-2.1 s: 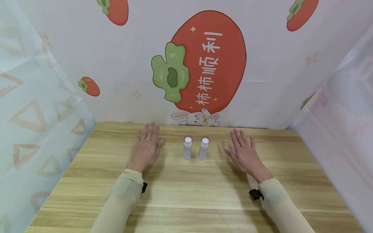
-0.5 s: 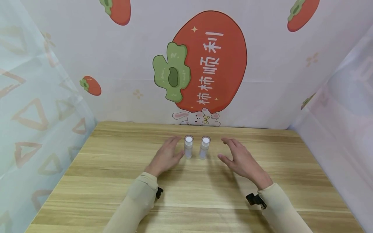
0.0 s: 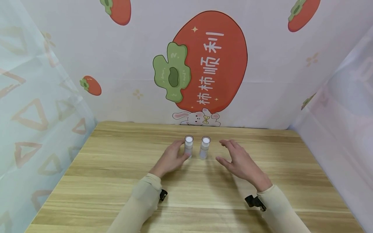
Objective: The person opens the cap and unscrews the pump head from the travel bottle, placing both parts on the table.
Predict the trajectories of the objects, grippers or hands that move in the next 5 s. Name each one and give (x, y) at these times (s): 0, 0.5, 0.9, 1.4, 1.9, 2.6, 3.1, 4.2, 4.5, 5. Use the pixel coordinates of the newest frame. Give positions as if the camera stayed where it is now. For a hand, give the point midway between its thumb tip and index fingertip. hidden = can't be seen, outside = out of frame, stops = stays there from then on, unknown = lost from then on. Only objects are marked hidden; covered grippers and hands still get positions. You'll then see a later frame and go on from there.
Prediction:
clear travel bottle body: (188, 152) (188, 152) (188, 152) (188, 150) (187, 153) (187, 155) (191, 158) (195, 159) stops
clear plastic cap: (189, 140) (189, 141) (189, 141) (191, 141) (196, 144) (202, 153) (206, 158) (209, 161) stops
white pump head: (189, 143) (189, 143) (189, 143) (191, 143) (194, 146) (199, 153) (202, 158) (206, 160) stops
left hand: (185, 147) (187, 148) (187, 148) (188, 149) (189, 151) (192, 155) (194, 159) (197, 160) stops
right hand: (216, 151) (214, 155) (213, 160) (212, 161) (210, 160) (206, 159) (203, 160) stops

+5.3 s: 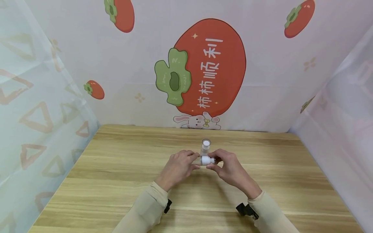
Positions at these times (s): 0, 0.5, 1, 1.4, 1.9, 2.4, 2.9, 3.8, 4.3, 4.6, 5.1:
clear travel bottle body: (197, 161) (197, 162) (197, 163) (194, 163) (190, 164) (189, 164) (191, 166) stops
clear plastic cap: (210, 161) (211, 162) (212, 162) (215, 161) (219, 159) (225, 158) (232, 157) (235, 156) stops
white pump head: (207, 161) (207, 162) (207, 162) (204, 162) (198, 163) (198, 163) (200, 165) stops
left hand: (197, 163) (197, 164) (197, 165) (194, 165) (189, 166) (189, 166) (190, 169) stops
right hand: (205, 163) (205, 164) (206, 165) (208, 164) (213, 161) (219, 159) (226, 157) (230, 155) (229, 154) (229, 153) (229, 150)

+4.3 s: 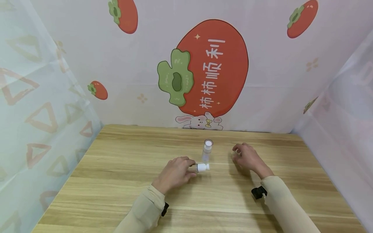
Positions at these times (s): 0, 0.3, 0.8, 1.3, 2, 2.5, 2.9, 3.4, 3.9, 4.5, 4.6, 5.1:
clear travel bottle body: (194, 168) (193, 169) (194, 168) (196, 164) (199, 161) (199, 159) (200, 160) (201, 162) (201, 163) (201, 164) stops
white pump head: (203, 167) (203, 167) (204, 167) (205, 163) (209, 160) (211, 160) (211, 161) (212, 162) (212, 162) (212, 163) stops
left hand: (193, 171) (193, 171) (193, 170) (195, 166) (198, 162) (200, 161) (201, 161) (202, 163) (202, 164) (202, 166) stops
right hand: (231, 154) (231, 154) (231, 151) (227, 154) (213, 164) (208, 166) (206, 167) (205, 164) (205, 166) stops

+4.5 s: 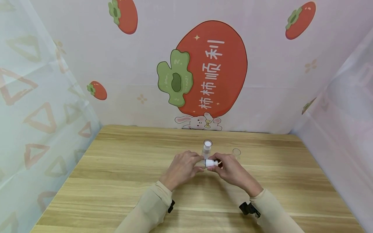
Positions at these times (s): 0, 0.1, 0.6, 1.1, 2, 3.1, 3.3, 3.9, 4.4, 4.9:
white pump head: (211, 163) (212, 164) (211, 165) (211, 165) (211, 163) (211, 165) (211, 165) (213, 165) (217, 165) (225, 161)
right hand: (205, 167) (206, 168) (205, 167) (204, 166) (206, 167) (204, 166) (204, 167) (207, 167) (210, 166) (219, 162)

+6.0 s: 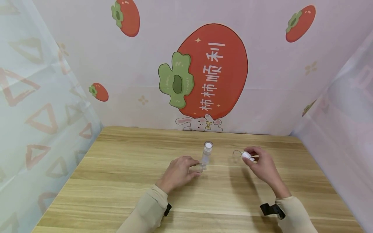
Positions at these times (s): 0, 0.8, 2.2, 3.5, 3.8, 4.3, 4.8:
clear travel bottle body: (197, 168) (197, 169) (197, 169) (186, 161) (179, 156) (168, 153) (160, 151)
left hand: (197, 170) (197, 171) (196, 171) (187, 162) (180, 157) (169, 153) (161, 150)
right hand: (241, 155) (244, 158) (243, 159) (244, 157) (243, 157) (238, 159) (233, 161)

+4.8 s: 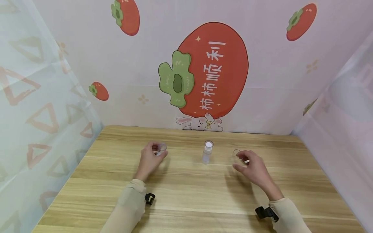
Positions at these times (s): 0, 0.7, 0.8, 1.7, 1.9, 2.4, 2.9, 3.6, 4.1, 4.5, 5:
clear travel bottle body: (160, 150) (155, 149) (154, 148) (150, 149) (151, 149) stops
left hand: (161, 149) (156, 148) (154, 148) (150, 148) (150, 149) (151, 147) (159, 143) (181, 152) (191, 155) (197, 156) (202, 154)
right hand: (233, 161) (231, 163) (231, 163) (227, 165) (226, 167) (224, 170) (220, 176) (218, 176) (217, 174) (215, 175) (213, 179)

